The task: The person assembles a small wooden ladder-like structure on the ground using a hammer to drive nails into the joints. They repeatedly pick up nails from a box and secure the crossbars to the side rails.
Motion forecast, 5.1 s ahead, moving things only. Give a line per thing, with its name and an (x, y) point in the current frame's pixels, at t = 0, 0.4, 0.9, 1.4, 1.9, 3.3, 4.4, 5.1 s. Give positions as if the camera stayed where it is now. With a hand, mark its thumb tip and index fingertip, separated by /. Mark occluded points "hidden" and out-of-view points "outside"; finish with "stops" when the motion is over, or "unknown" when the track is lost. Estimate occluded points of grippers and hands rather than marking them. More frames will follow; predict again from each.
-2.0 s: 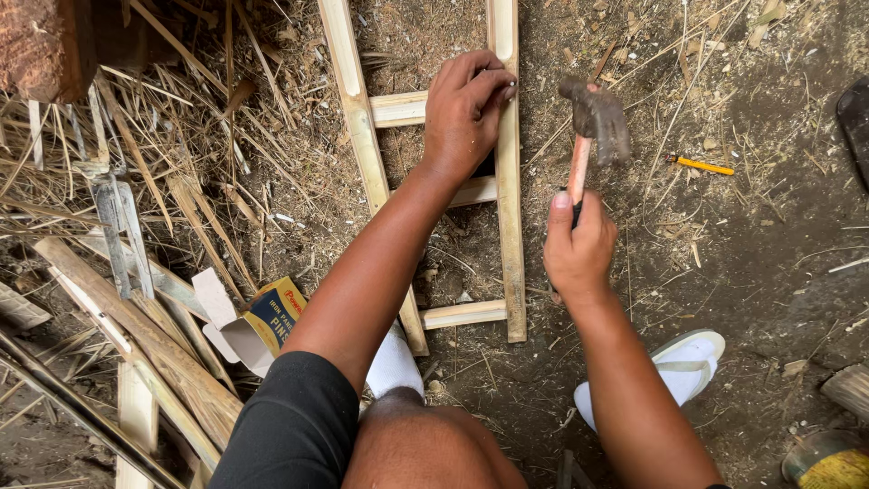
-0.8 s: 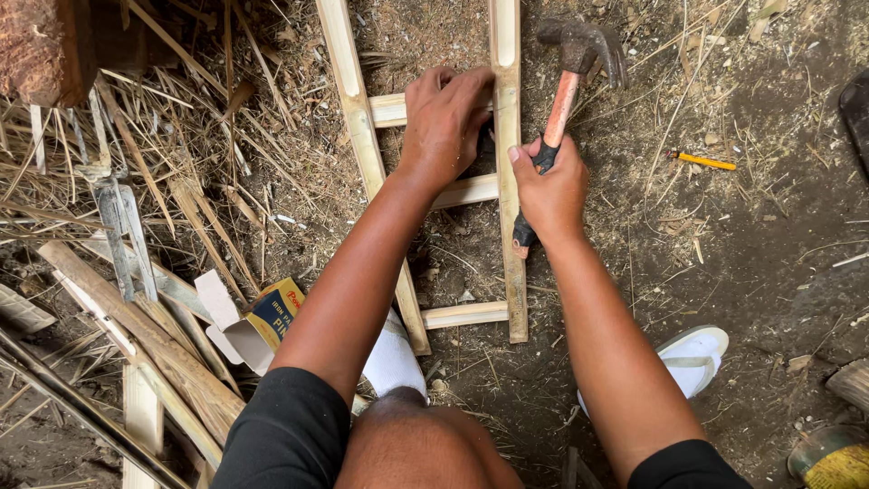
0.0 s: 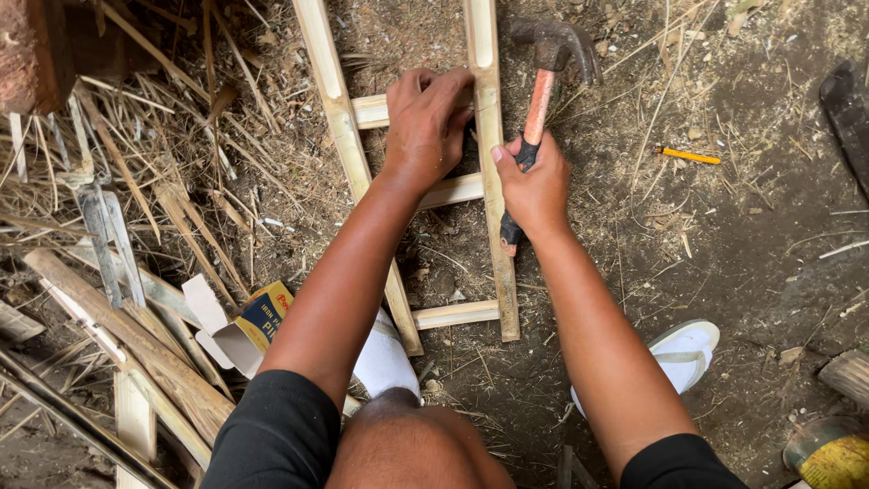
small wooden ladder: (448, 190) (441, 197) (438, 199) (432, 199) (432, 199) (430, 195) (432, 167) (427, 161)
claw hammer: (539, 109) (538, 111) (537, 109) (518, 152) (525, 136) (533, 225) (538, 183) (555, 176)
left hand: (466, 110)/(473, 75) (493, 143)/(477, 46) (491, 149)/(473, 48) (483, 148)/(468, 52) (482, 149)/(462, 46) (297, 286)/(287, 282) (257, 329)/(246, 321) (487, 140)/(485, 132)
right hand: (496, 150)/(514, 151) (497, 156)/(515, 155) (495, 154)/(513, 154) (511, 190)/(526, 194) (523, 183)/(534, 182) (487, 260)/(520, 252) (497, 222)/(523, 215) (518, 205)/(530, 200)

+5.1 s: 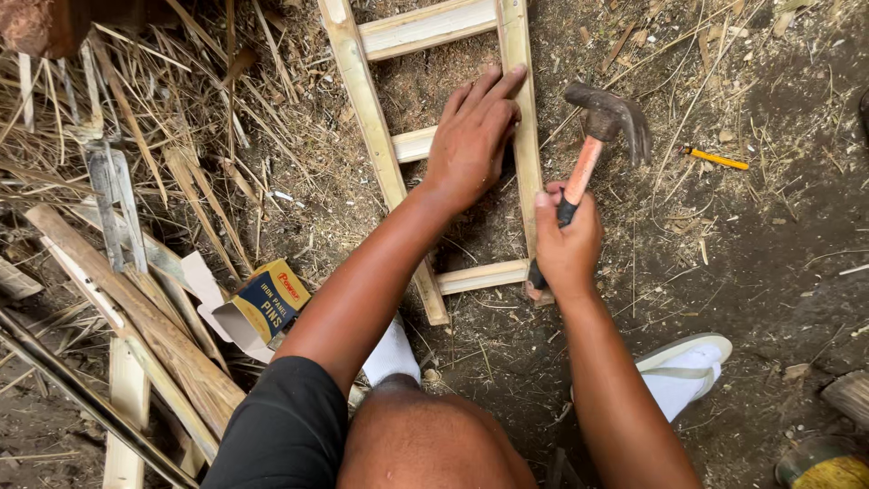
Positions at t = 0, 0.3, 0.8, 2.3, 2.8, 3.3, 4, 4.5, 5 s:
claw hammer: (584, 168) (584, 195) (557, 169) (587, 143) (587, 143) (550, 179) (556, 180) (535, 169) (587, 276)
left hand: (515, 123)/(514, 114) (511, 120)/(508, 107) (510, 124)/(508, 112) (466, 208)/(473, 177) (522, 176)/(507, 59) (520, 176)/(507, 57) (521, 177)/(504, 59) (516, 178)/(502, 62) (399, 160)/(363, 146)
right hand: (540, 196)/(553, 191) (549, 225)/(562, 215) (535, 198)/(549, 205) (530, 170)/(549, 178) (533, 169)/(548, 176) (530, 209)/(531, 219) (536, 211)/(539, 213) (529, 205)/(537, 207) (522, 228)/(560, 200)

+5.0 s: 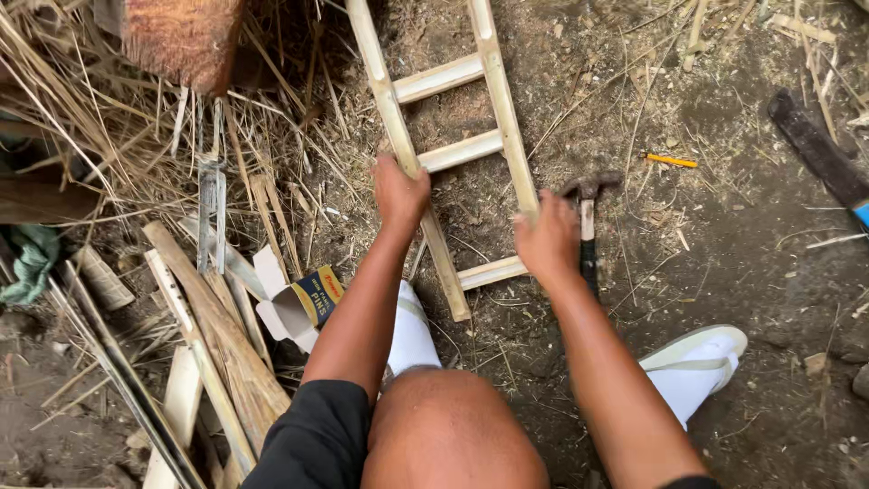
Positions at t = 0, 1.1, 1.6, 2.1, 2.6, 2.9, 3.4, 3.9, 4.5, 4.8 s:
small wooden ladder: (459, 149) (740, 143) outside (727, 329) (632, 386) (589, 94) (480, 146) (597, 129) (575, 132) (508, 144)
claw hammer: (587, 224) (587, 224) (587, 224) (587, 224) (587, 224) (587, 224) (594, 181) (591, 155) stops
left hand: (421, 170)/(394, 162) outside/(830, 22) (753, 134)/(698, 154) (619, 436)/(666, 425) outside/(493, 461) (472, 193)/(463, 153) (433, 119)/(439, 125) (588, 206)/(602, 174) (591, 217)/(576, 207) (463, 183)/(455, 170)
right hand: (523, 218)/(552, 192) outside outside outside outside unknown

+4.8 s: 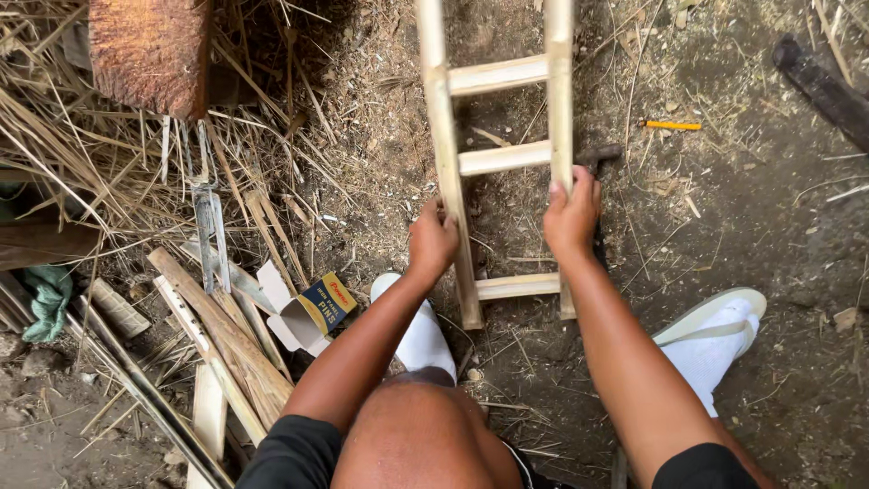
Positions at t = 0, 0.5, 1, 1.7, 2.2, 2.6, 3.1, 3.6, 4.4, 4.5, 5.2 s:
small wooden ladder: (504, 159) (491, 169) (491, 169) (517, 181) (512, 173) (503, 173) (511, 155) (503, 160) (518, 187) (511, 186) (476, 190)
claw hammer: (595, 177) (586, 200) (600, 203) (601, 166) (492, 144) (460, 129) (457, 118) (473, 136) (628, 127) (624, 127) (587, 129)
blue and yellow box of pins: (319, 307) (317, 302) (318, 302) (298, 277) (298, 277) (298, 277) (298, 277) (298, 277) (329, 305) (328, 305) (336, 290)
left hand: (455, 214)/(447, 200) (310, 329)/(306, 324) (305, 318)/(299, 318) (364, 236)/(361, 233) (443, 110)/(442, 105) (441, 115)/(432, 110) (459, 120)/(445, 139) (457, 123)/(444, 141) (317, 324)/(310, 324) (320, 326)/(309, 326) (317, 314)/(312, 309)
right hand: (557, 186)/(571, 169) (584, 254)/(607, 243) (563, 253)/(578, 258) (571, 225)/(583, 224) (519, 209)/(520, 208) (495, 188)/(497, 186) (490, 183)/(490, 182) (500, 194)/(499, 186) (574, 183)/(586, 184) (568, 182)/(583, 180) (553, 196)/(564, 195)

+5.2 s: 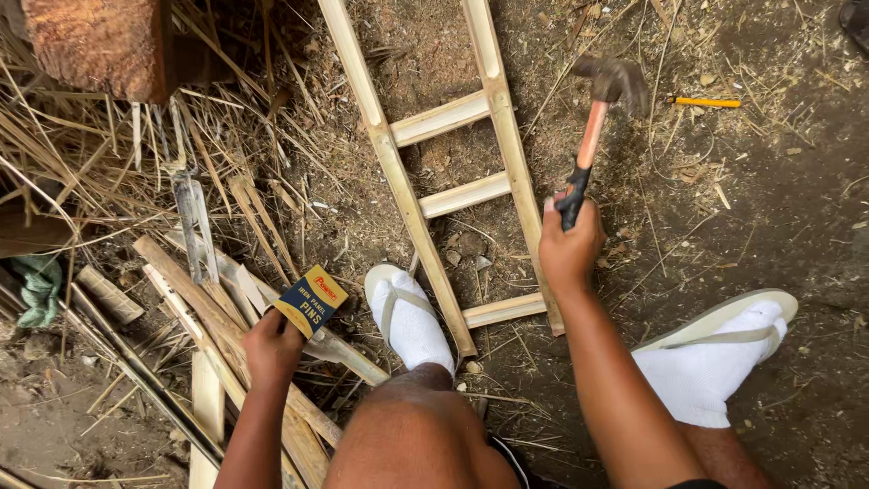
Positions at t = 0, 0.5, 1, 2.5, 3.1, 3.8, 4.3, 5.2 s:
small wooden ladder: (464, 190) (464, 190) (467, 180) (458, 188) (439, 118) (428, 113) stops
claw hammer: (591, 139) (547, 179) (538, 166) (538, 159) (612, 238) (564, 225) (566, 214) (517, 129)
blue and yellow box of pins: (310, 302) (269, 307) (269, 307) (269, 307) (269, 307) (311, 300) (299, 296) (299, 296)
left hand: (295, 320)/(289, 314) (419, 175)/(416, 150) (483, 96)/(482, 87) (480, 157)/(454, 91) (419, 144)/(414, 108) (300, 322)/(294, 318) (283, 270)/(277, 270) (494, 82)/(481, 67)
right hand: (549, 203)/(561, 202) (529, 244)/(540, 245) (531, 232)/(527, 230) (546, 221)/(541, 223) (597, 289)/(582, 294) (561, 279)/(552, 293) (560, 270)/(551, 284) (520, 201)/(520, 205)

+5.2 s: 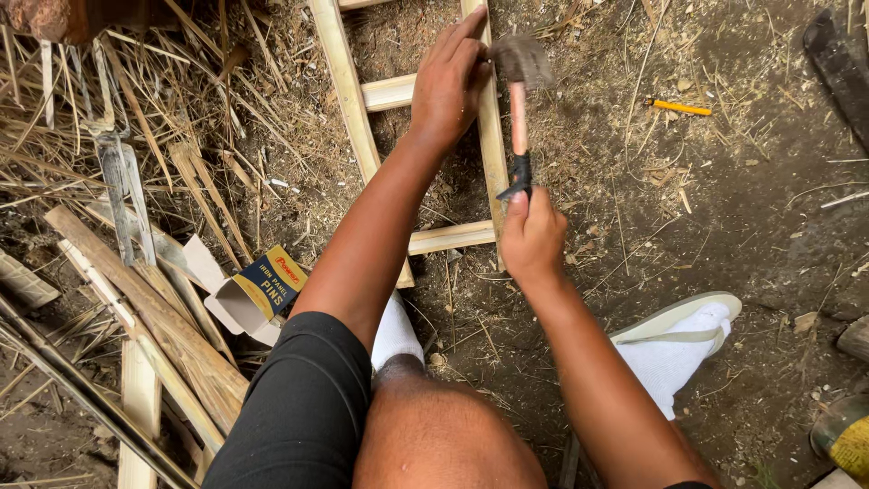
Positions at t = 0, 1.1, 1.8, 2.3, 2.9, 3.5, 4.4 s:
small wooden ladder: (414, 90) (422, 91) (437, 99) (529, 94) (558, 86) (562, 84) (566, 73)
claw hammer: (519, 120) (551, 154) (557, 92) (645, 110) (651, 136) (540, 158) (650, 211)
blue and yellow box of pins: (265, 287) (265, 287) (277, 303) (272, 294) (267, 297) (271, 291) (271, 291)
left hand: (491, 68)/(479, 51) (508, 107)/(474, 7) (269, 327)/(260, 321) (254, 320)/(247, 319) (253, 326)/(246, 317) (395, 186)/(393, 169) (509, 108)/(500, 39)
right hand: (517, 194)/(515, 198) (532, 205)/(530, 200) (504, 174)/(529, 169) (571, 175)/(604, 167) (590, 197)/(616, 187) (520, 220)/(533, 219) (546, 241)/(543, 239)

